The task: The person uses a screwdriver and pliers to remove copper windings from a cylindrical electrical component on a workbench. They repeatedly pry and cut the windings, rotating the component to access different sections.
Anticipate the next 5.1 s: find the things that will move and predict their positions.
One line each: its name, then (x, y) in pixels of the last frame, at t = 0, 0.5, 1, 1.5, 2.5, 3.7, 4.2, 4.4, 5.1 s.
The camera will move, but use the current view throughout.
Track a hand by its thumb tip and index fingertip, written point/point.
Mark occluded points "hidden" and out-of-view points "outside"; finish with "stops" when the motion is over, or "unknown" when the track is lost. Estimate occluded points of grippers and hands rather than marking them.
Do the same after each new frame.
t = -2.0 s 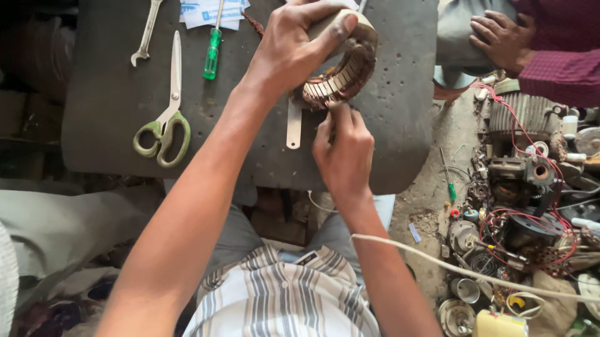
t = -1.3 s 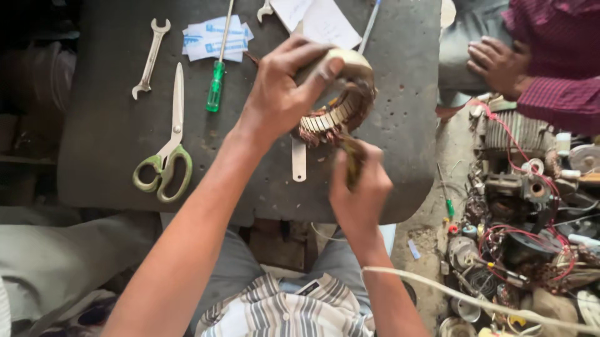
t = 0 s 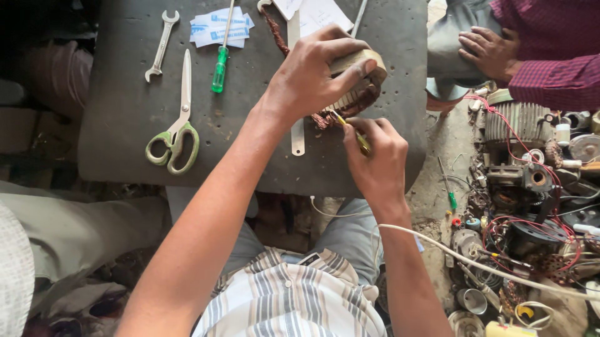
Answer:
small yellow-handled screwdriver: (352, 133) (343, 131) (328, 114) (346, 136) hidden hidden hidden hidden (356, 126)
left hand: (369, 67)/(365, 46) (371, 70)/(366, 49) (354, 51)/(350, 33) (371, 80)/(366, 55) (370, 71)/(366, 51) (372, 61)/(368, 42) (370, 62)/(367, 45) (369, 60)/(364, 43) (358, 61)/(353, 43)
right hand: (348, 125)/(349, 119) (339, 126)/(341, 117) (327, 126)/(328, 112) (342, 132)/(343, 123) (330, 131)/(334, 122) (338, 124)/(343, 116) (335, 128)/(338, 121) (336, 129)/(338, 122) (346, 126)/(356, 113)

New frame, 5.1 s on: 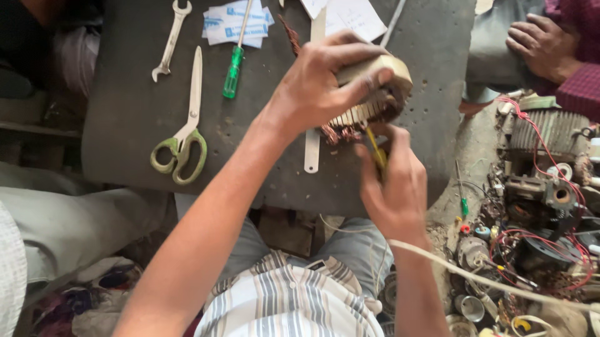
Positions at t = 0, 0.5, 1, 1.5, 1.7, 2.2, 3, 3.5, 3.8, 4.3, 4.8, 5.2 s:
cylindrical motor stator with copper windings: (370, 92) (379, 94) (380, 93) (379, 92) (375, 94) (375, 94) (373, 94) (372, 95) (372, 95) (361, 99) stops
small yellow-handled screwdriver: (375, 146) (365, 147) (370, 149) (364, 140) (360, 148) (378, 157) (364, 173) (365, 173) (383, 174) (371, 143) (380, 153) (386, 159)
left hand: (386, 78)/(383, 54) (399, 81)/(393, 57) (399, 82)/(394, 56) (399, 83)/(396, 56) (399, 79)/(397, 57) (397, 77)/(391, 54) (398, 82)/(392, 58) (393, 81)/(387, 57) (391, 83)/(387, 57) (364, 75)/(367, 60) (357, 74)/(360, 60) (370, 77)/(372, 58)
right hand: (364, 145)/(377, 132) (359, 133)/(370, 132) (366, 126)/(375, 125) (360, 111)/(374, 109) (357, 126)/(371, 130) (358, 135)/(366, 137) (344, 137)/(359, 118) (348, 139)/(356, 126) (352, 124)/(359, 119) (336, 121)/(349, 121) (340, 119)/(352, 120) (349, 112)/(355, 117)

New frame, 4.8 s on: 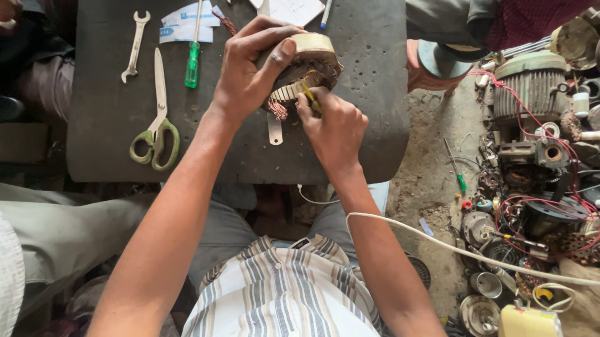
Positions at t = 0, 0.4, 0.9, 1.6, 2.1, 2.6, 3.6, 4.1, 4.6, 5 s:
cylindrical motor stator with copper windings: (306, 69) (307, 67) (314, 70) (322, 69) (322, 70) (324, 69) (324, 78) (322, 68) (328, 60) (331, 61)
small yellow-handled screwdriver: (309, 95) (319, 98) (310, 118) (320, 110) (316, 110) (343, 127) (321, 117) stops
red-handled pliers: hidden hidden hidden hidden hidden hidden outside outside (396, 132) (347, 125)
left hand: (295, 44)/(300, 34) (306, 43)/(309, 30) (317, 47)/(316, 30) (329, 50)/(326, 33) (329, 49)/(328, 32) (331, 51)/(328, 33) (329, 86)/(325, 58) (327, 52)/(326, 33) (332, 35)/(332, 22) (336, 37)/(334, 23)
right hand: (300, 95)/(312, 96) (306, 87)/(315, 93) (306, 113)/(312, 100) (312, 112)/(314, 97) (308, 114)/(311, 95) (337, 123)/(344, 120) outside outside (386, 152)/(385, 134) (347, 146)/(360, 136)

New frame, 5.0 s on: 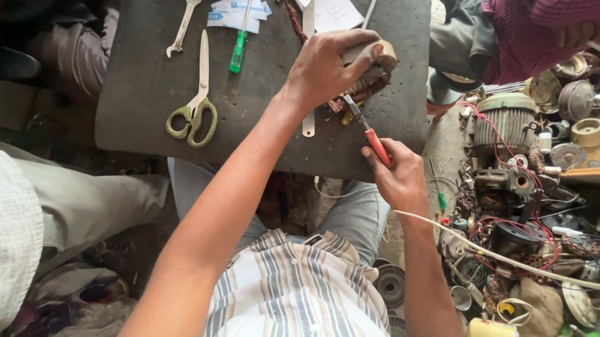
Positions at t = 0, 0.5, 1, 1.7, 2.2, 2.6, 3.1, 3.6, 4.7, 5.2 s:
cylindrical motor stator with copper windings: (367, 69) (368, 69) (369, 71) (372, 72) (379, 74) stops
red-handled pliers: (367, 130) (369, 126) (363, 127) (362, 132) (371, 126) (376, 133) (370, 130) (373, 129) (372, 133) (383, 134)
left hand: (378, 48)/(375, 37) (382, 49)/(380, 36) (384, 47)/(378, 34) (383, 54)/(383, 41) (392, 54)/(393, 40) stops
right hand: (365, 149)/(375, 141) (366, 145)/(376, 140) (357, 146)/(371, 138) (353, 147)/(366, 151) (365, 140)/(364, 144) (369, 151)/(381, 146) (364, 148)/(375, 138) (367, 150)/(378, 135) (363, 153)/(378, 139) (391, 160)/(396, 141)

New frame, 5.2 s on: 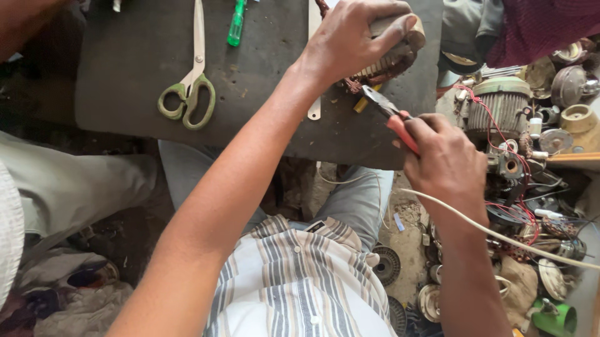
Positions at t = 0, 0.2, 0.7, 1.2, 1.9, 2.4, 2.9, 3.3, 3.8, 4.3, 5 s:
red-handled pliers: (394, 116) (397, 103) (383, 110) (381, 105) (382, 104) (389, 100) (432, 137) (387, 100) (390, 99) (382, 97) (402, 113)
right hand: (400, 143)/(406, 123) (402, 128)/(409, 107) (383, 136)/(391, 118) (376, 133)/(389, 109) (369, 121)/(384, 108) (377, 118)/(396, 117) (414, 146)/(407, 144) (387, 129)/(392, 106) (397, 128)/(401, 108) (381, 123)/(392, 108) (407, 141)/(418, 135)

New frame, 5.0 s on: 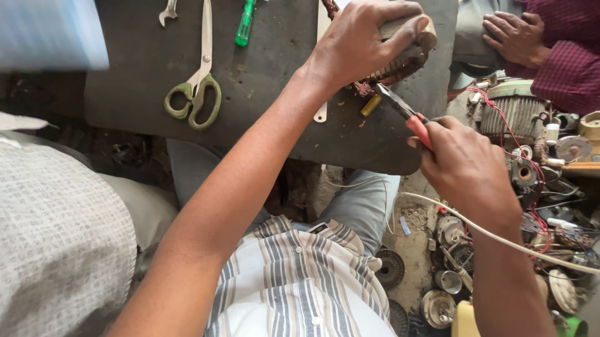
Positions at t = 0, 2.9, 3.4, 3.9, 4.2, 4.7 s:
red-handled pliers: (412, 117) (393, 103) (388, 104) (392, 119) (424, 108) (421, 103)
right hand: (416, 146)/(427, 140) (391, 129)/(405, 120) (395, 129)/(409, 123) (386, 139)/(404, 145) (405, 121)/(426, 119) (367, 103)/(394, 87)

